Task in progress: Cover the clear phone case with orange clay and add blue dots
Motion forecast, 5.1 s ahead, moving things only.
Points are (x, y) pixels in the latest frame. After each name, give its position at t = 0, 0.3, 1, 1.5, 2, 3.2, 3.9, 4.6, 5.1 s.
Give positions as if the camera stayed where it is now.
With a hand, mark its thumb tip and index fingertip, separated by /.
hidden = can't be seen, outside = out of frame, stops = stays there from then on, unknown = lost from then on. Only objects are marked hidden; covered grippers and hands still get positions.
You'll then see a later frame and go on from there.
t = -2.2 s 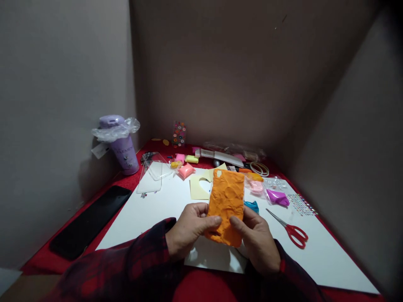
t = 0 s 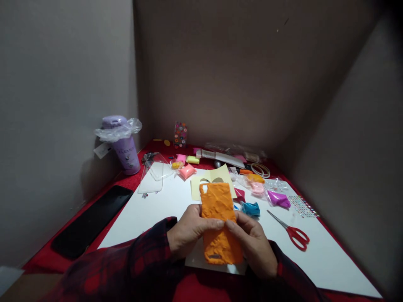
orange clay-covered phone case: (220, 221) (220, 227) (219, 241) (215, 249) (212, 254) (221, 248) (222, 248) (223, 246) (228, 250)
left hand: (226, 223)/(230, 212) (219, 209)/(226, 205) (224, 219)/(228, 208) (225, 221)/(230, 217) (227, 225)/(224, 224) unknown
right hand: (229, 221)/(225, 224) (229, 222)/(225, 225) (228, 221)/(229, 229) (230, 217)/(232, 225) (229, 217)/(231, 227) (235, 213)/(237, 223) (240, 208)/(234, 218) (231, 216)/(220, 213) (228, 217)/(220, 211)

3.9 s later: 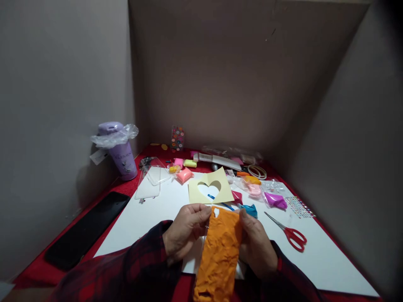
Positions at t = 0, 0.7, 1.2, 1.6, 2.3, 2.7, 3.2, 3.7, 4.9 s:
orange clay-covered phone case: (220, 252) (221, 250) (226, 254) (226, 252) (225, 247) (224, 245) (225, 244) (227, 253) (224, 256)
left hand: (213, 208)/(216, 217) (212, 207)/(216, 215) (216, 212)/(212, 208) (217, 218)/(214, 209) (211, 222)/(221, 216) (212, 223)/(225, 212) (213, 224)/(226, 215) (219, 219)/(217, 207) (215, 218)/(215, 209)
right hand: (237, 211)/(231, 221) (228, 219)/(217, 217) (226, 220)/(218, 215) (226, 219)/(219, 215) (229, 217)/(222, 209) (229, 216)/(221, 208) (230, 218)/(222, 210) (228, 223)/(219, 218) (223, 225)/(216, 218)

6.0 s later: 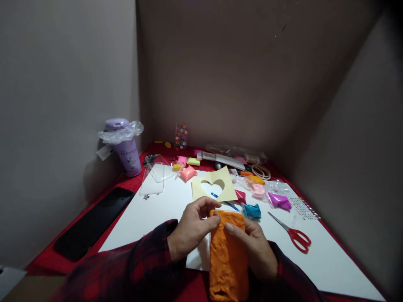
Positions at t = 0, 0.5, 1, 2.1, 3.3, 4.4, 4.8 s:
left hand: (222, 216)/(221, 207) (223, 222)/(221, 205) (223, 216)/(220, 207) (222, 218)/(219, 206) (224, 216)/(226, 218) (226, 221)/(226, 223) (227, 222)/(227, 223)
right hand: (228, 223)/(221, 217) (233, 218)/(224, 213) (231, 220)/(222, 213) (231, 220)/(222, 213) (240, 212)/(243, 194) (233, 213)/(236, 192) (232, 214)/(236, 192)

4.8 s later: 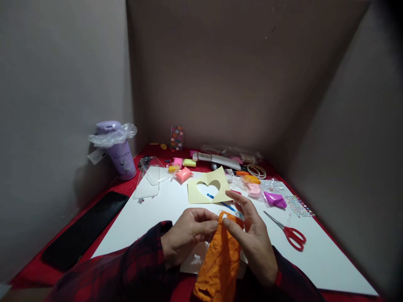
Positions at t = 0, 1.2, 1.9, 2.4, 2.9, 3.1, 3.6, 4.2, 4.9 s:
orange clay-covered phone case: (220, 256) (222, 250) (223, 251) (220, 255) (220, 257) (221, 257) (220, 257) (220, 257) (226, 246)
left hand: (222, 224)/(222, 225) (213, 206)/(215, 216) (215, 211)/(220, 215) (215, 220)/(210, 221) (214, 220)/(210, 223) (215, 220)/(211, 223) (214, 219)/(212, 223) (217, 219)/(212, 222) (220, 222)/(219, 221)
right hand: (227, 215)/(230, 193) (228, 216)/(223, 216) (229, 214)/(223, 213) (225, 220)/(221, 219) (224, 222)/(222, 224) (224, 222)/(222, 223) (224, 221)/(222, 223) (224, 222)/(221, 222) (234, 211)/(228, 207)

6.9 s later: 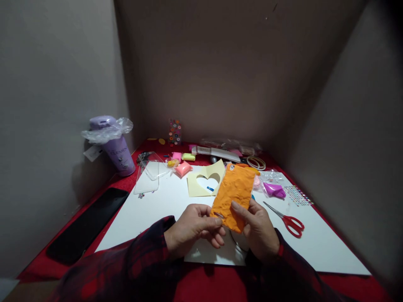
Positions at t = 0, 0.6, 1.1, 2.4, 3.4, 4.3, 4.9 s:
orange clay-covered phone case: (234, 197) (231, 200) (220, 200) (218, 197) (219, 196) (219, 197) (218, 194)
left hand: (223, 221)/(224, 222) (221, 216)/(225, 219) (215, 208)/(221, 212) (216, 207)/(220, 214) (218, 208)/(223, 213) stops
right hand: (234, 202)/(232, 196) (232, 203)/(229, 196) (241, 209)/(235, 199) (232, 223)/(222, 216) (233, 225)/(226, 218) (231, 226)/(225, 219) (236, 224)/(223, 222)

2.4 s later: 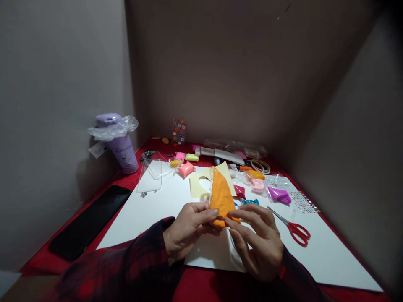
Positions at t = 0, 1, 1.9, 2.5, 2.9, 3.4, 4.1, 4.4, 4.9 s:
right hand: (236, 227)/(226, 220) (237, 230)/(230, 222) (235, 230)/(229, 224) (240, 229)/(227, 226) (240, 226)/(227, 223) (243, 227)/(229, 223) (239, 232)/(228, 223) (242, 233)/(231, 224) (241, 231)/(233, 225)

